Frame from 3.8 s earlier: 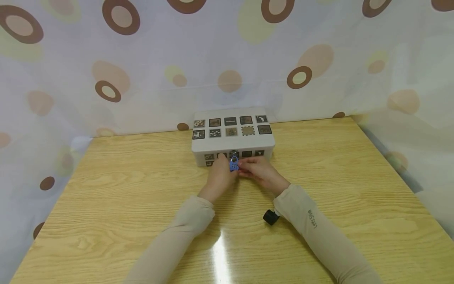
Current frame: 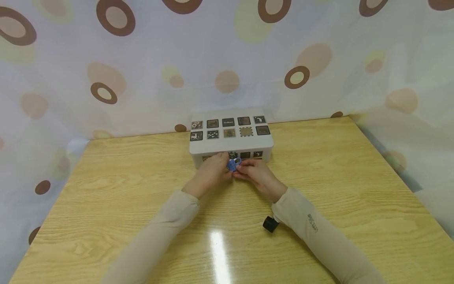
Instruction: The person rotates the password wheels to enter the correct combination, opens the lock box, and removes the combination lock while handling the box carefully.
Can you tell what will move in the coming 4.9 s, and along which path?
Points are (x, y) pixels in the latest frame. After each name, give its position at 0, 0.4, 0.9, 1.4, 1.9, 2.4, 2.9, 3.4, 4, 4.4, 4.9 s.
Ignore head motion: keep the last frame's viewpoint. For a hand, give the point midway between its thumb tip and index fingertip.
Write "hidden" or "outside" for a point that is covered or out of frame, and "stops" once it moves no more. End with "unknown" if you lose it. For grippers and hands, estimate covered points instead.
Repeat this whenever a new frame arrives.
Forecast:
blue combination padlock: (233, 165) (237, 165) (242, 168) (250, 169) (264, 173) (277, 175) (284, 178) (287, 180) stops
left hand: (234, 167) (240, 167) (244, 161) (251, 163) (264, 167) (275, 170) (284, 176) (286, 180) stops
right hand: (242, 167) (246, 167) (251, 168) (260, 167) (274, 168) (285, 170) (292, 173) (295, 175) stops

